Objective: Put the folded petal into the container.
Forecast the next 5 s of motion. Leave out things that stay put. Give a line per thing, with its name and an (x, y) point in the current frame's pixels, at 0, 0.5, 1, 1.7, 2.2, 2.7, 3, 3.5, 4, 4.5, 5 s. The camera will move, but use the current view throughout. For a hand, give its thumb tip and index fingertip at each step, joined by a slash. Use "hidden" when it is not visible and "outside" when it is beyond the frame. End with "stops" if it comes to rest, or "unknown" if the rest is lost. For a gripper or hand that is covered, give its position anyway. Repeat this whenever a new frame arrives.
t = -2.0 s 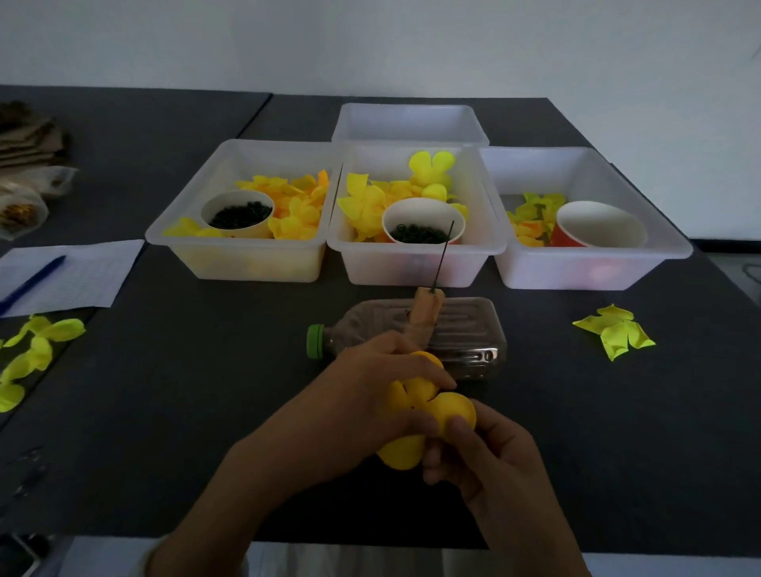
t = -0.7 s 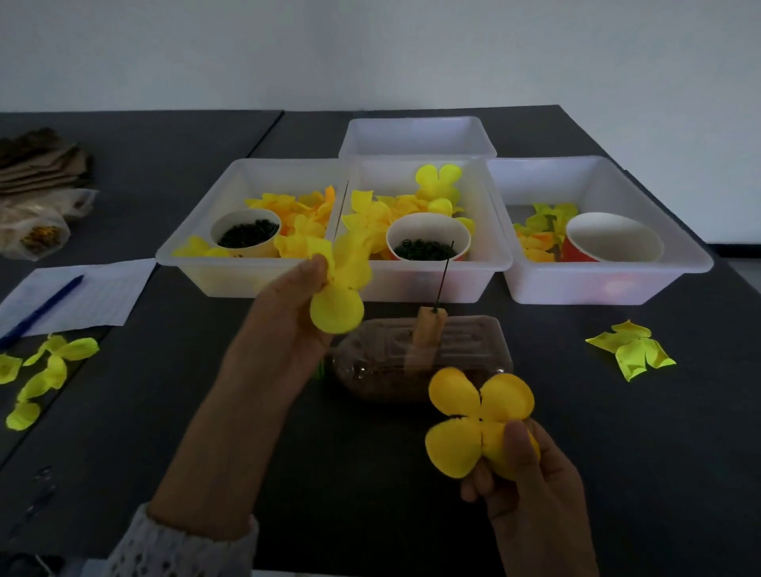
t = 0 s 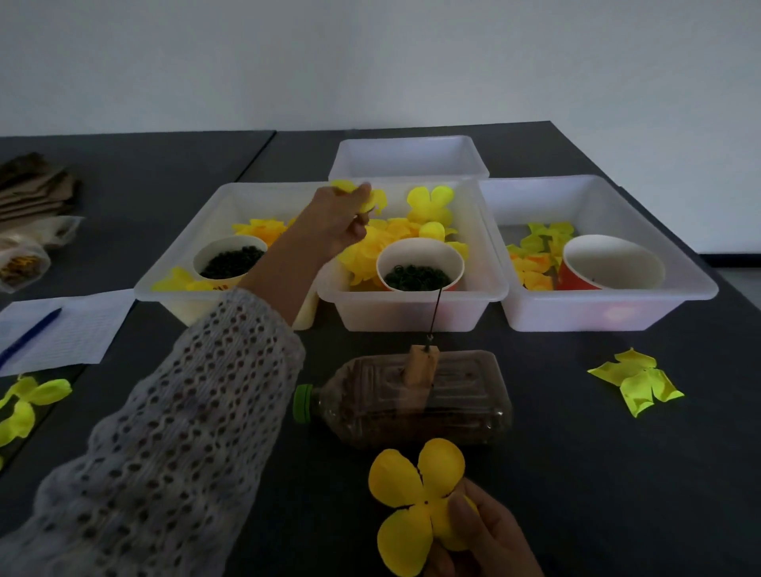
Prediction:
stack of round yellow petals: (424, 502) (425, 499) (420, 515) (410, 502) (449, 511) (405, 501) (428, 510) (436, 491) (436, 494) (413, 499) (440, 534)
round yellow petal: (359, 198) (388, 218) hidden hidden hidden hidden hidden hidden hidden hidden hidden
round yellow petal: hidden hidden hidden hidden outside (340, 553) (143, 463) (343, 261) (340, 273) stops
left hand: (368, 187)/(365, 204) (378, 184)/(332, 171) (342, 238)/(367, 236) (434, 536)/(469, 477) (472, 516)/(501, 466) (368, 418)/(405, 412) (259, 314)/(297, 300) (344, 238)/(352, 248) (371, 258)/(380, 222) (376, 360)/(402, 345) (460, 534)/(457, 488)
right hand: (439, 539)/(395, 482) (436, 503)/(405, 470) (450, 525)/(412, 513) (422, 556)/(395, 512) (469, 553)/(422, 498) (420, 543)/(394, 508) (437, 523)/(405, 496) (450, 503)/(418, 483) (462, 489)/(420, 475) (434, 539)/(410, 497) (442, 509)/(416, 486)

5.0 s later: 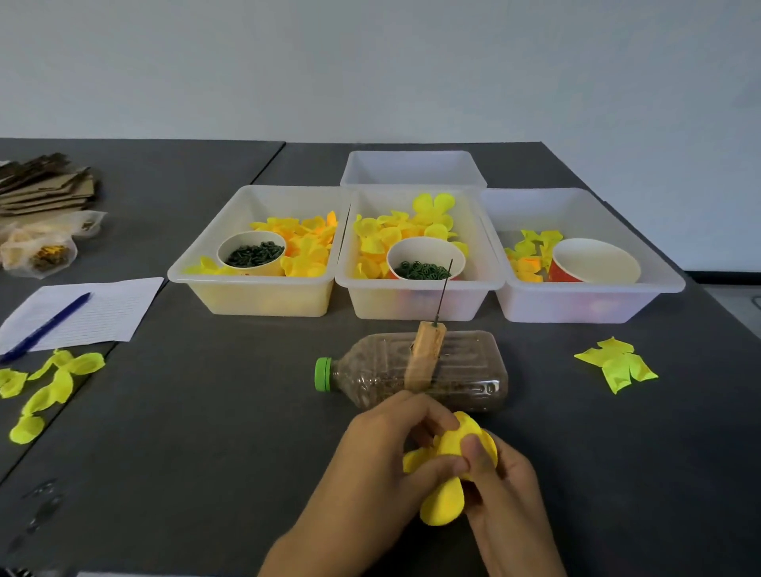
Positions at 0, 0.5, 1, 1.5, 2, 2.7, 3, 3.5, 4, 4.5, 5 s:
stack of round yellow petals: (449, 462) (439, 447) (443, 454) (449, 462) (437, 440) (427, 450) (444, 468) (465, 448) (464, 467) (463, 460) (438, 468)
round yellow petal: (464, 438) (420, 406) (338, 271) (366, 243) (370, 253) (370, 253) (370, 253) (370, 253) hidden hidden hidden
round yellow petal: hidden hidden hidden hidden hidden hidden (461, 445) (371, 314) (376, 240) (372, 251) (372, 251)
left hand: (466, 461)/(464, 425) (385, 380)/(400, 391) (307, 261)/(317, 263) (348, 257)/(346, 247) (428, 334)/(445, 334) (454, 449)/(465, 413) (474, 464)/(483, 424) (357, 297)/(361, 313) (376, 237)/(362, 238) (367, 223)/(365, 209) (455, 467)/(479, 417)
right hand: (452, 437)/(428, 430) (465, 454)/(428, 437) (477, 438)/(445, 439) (486, 443)/(458, 438) (467, 453)/(433, 440) (450, 449)/(420, 440) (467, 444)/(434, 445) (497, 432)/(458, 437) (494, 447)/(454, 449) (505, 451)/(460, 446) (457, 472)/(430, 456)

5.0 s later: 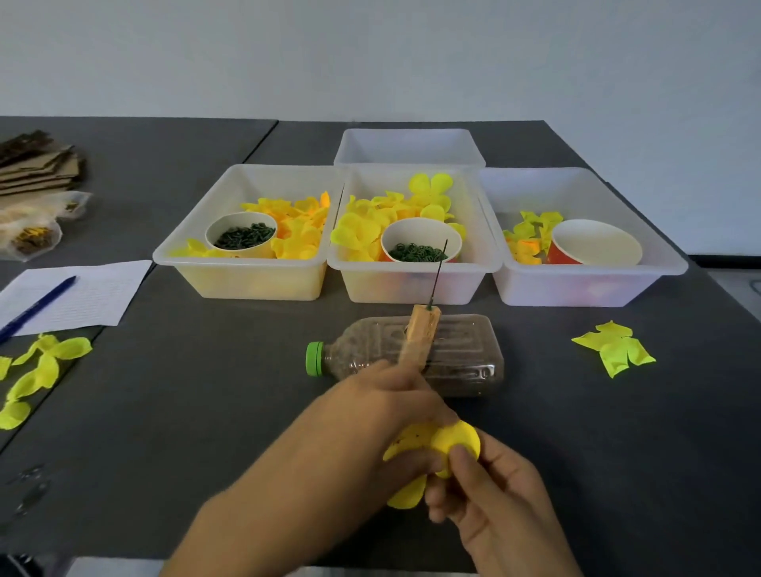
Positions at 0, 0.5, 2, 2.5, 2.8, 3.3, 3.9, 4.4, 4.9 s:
stack of round yellow petals: (430, 453) (453, 461) (566, 350) (433, 165) (432, 194) stops
round yellow petal: hidden (457, 427) (362, 216) stops
stack of folded orange-yellow petals: (526, 250) (526, 250) (526, 250) (526, 250) (526, 250) (514, 246) (527, 238) (579, 157) (504, 377)
left hand: (447, 454)/(473, 403) (443, 423)/(443, 426) (354, 214)/(338, 194) (369, 228)/(343, 173) (365, 242)/(363, 217) (390, 189)/(363, 132) (443, 210)/(417, 155) (399, 266)/(415, 249) (475, 370)/(453, 321)
right hand: (449, 458)/(421, 443) (473, 451)/(420, 445) (621, 330)/(564, 328) (441, 134)/(444, 153) (486, 171)/(489, 180) (519, 251)/(509, 241) (534, 231)/(528, 227) (577, 156)/(573, 155) (509, 395)/(497, 408)

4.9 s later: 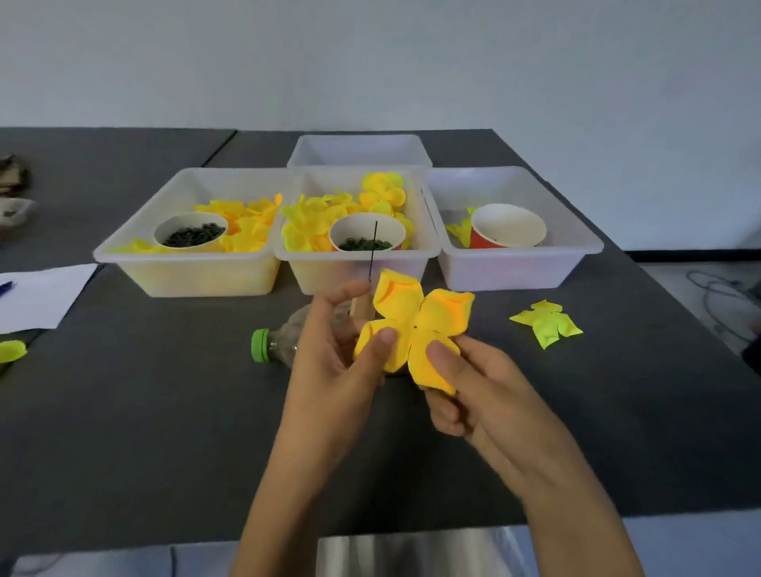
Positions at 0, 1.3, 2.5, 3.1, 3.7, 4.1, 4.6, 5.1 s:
stack of folded orange-yellow petals: (414, 328) (339, 417) (336, 434) (328, 433) (330, 456) (322, 466) (309, 465) (293, 467)
left hand: (397, 331)/(378, 289) (333, 419)/(329, 400) (321, 421)/(330, 424) (314, 429)/(336, 432) (324, 431)/(354, 428) (347, 454)/(351, 436) (326, 427)/(328, 453) (303, 425)/(312, 453)
right hand: (422, 347)/(416, 362) (370, 433)/(370, 468) (372, 442)/(357, 483) (369, 454)/(368, 477) (363, 445)/(353, 470) (359, 452)/(347, 477) (319, 472)/(328, 489) (320, 473)/(349, 453)

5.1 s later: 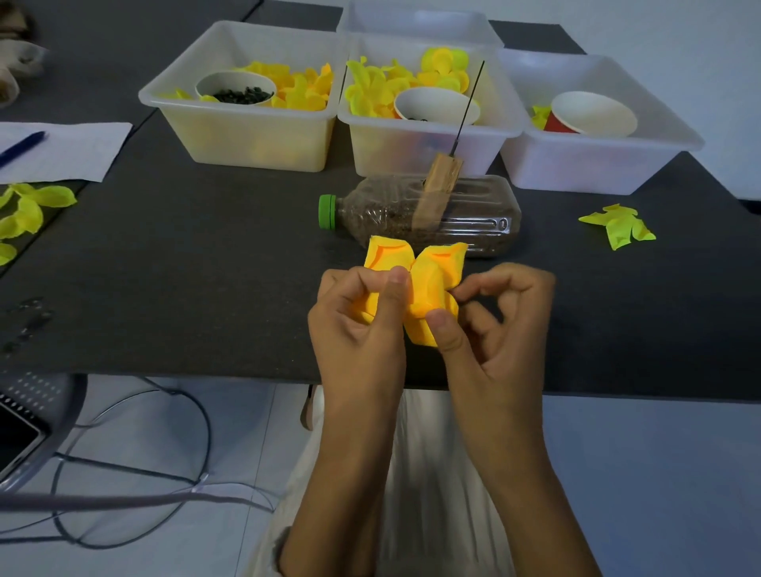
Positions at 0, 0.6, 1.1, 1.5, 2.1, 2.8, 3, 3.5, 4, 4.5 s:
stack of folded orange-yellow petals: (416, 285) (445, 269) (448, 281) (448, 280) (438, 297) (448, 284) (454, 276) (455, 275) (457, 279) (447, 298)
folded yellow petal: hidden hidden hidden hidden (434, 306) (458, 302) (468, 303) (470, 305) (467, 303) (422, 290)
left hand: (400, 268)/(406, 299) (444, 278)/(446, 278) (446, 280)/(447, 292) (445, 275)/(448, 294) (406, 274)/(429, 306) (431, 274)/(443, 295) (442, 274)/(448, 293) (447, 273)/(447, 293) (441, 275)/(449, 294) (410, 271)/(445, 280)
right hand: (430, 305)/(465, 286) (452, 296)/(442, 281) (462, 288)/(448, 313) (461, 290)/(454, 317) (430, 318)/(427, 334) (476, 299)/(481, 304) (473, 286)/(456, 286) (453, 309)/(455, 300) (470, 305)/(453, 322) (454, 319)/(453, 334)

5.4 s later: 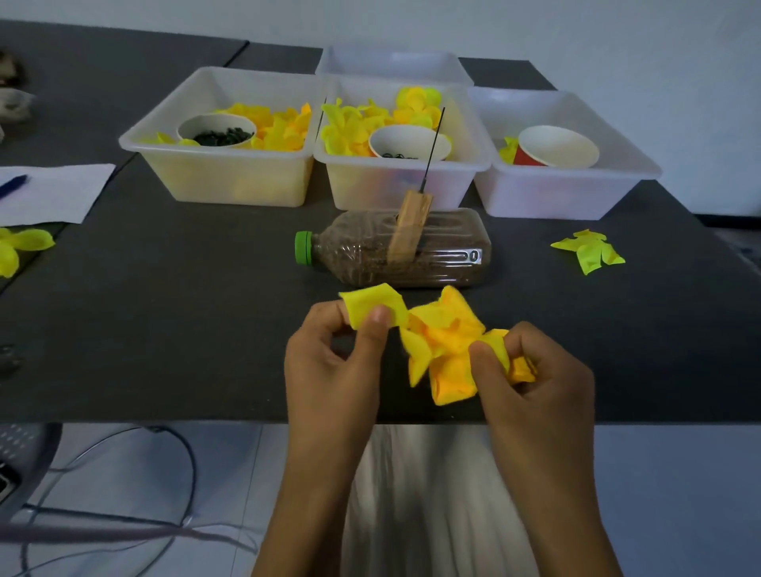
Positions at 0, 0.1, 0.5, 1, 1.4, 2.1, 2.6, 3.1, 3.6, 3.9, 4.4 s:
stack of folded orange-yellow petals: (458, 345) (455, 355) (546, 349) (614, 317) (644, 284) (632, 237) (613, 255) (622, 278) (604, 264) (569, 288) (579, 335)
folded yellow petal: (398, 324) (389, 324) (336, 310) (587, 221) (545, 62) (518, 130) stops
folded yellow petal: hidden hidden hidden hidden hidden (619, 238) (563, 224) (519, 85) (513, 136) stops
left hand: (386, 304)/(391, 308) (369, 306)/(388, 314) (314, 294)/(318, 286) (566, 202)/(599, 180) (540, 81)/(554, 71) (665, 220)/(644, 209) (591, 188)/(595, 193) (512, 66)/(497, 84) (615, 183)/(619, 152) (583, 301)/(605, 242) (577, 324)/(592, 301)
right hand: (474, 342)/(501, 386) (470, 351)/(496, 396) (566, 342)/(585, 387) (637, 306)/(644, 344) (664, 273)/(685, 305) (655, 211)/(633, 210) (634, 257)/(622, 246) (639, 284)/(631, 270) (621, 281)/(638, 263) (574, 305)/(587, 278) (589, 338)/(577, 325)

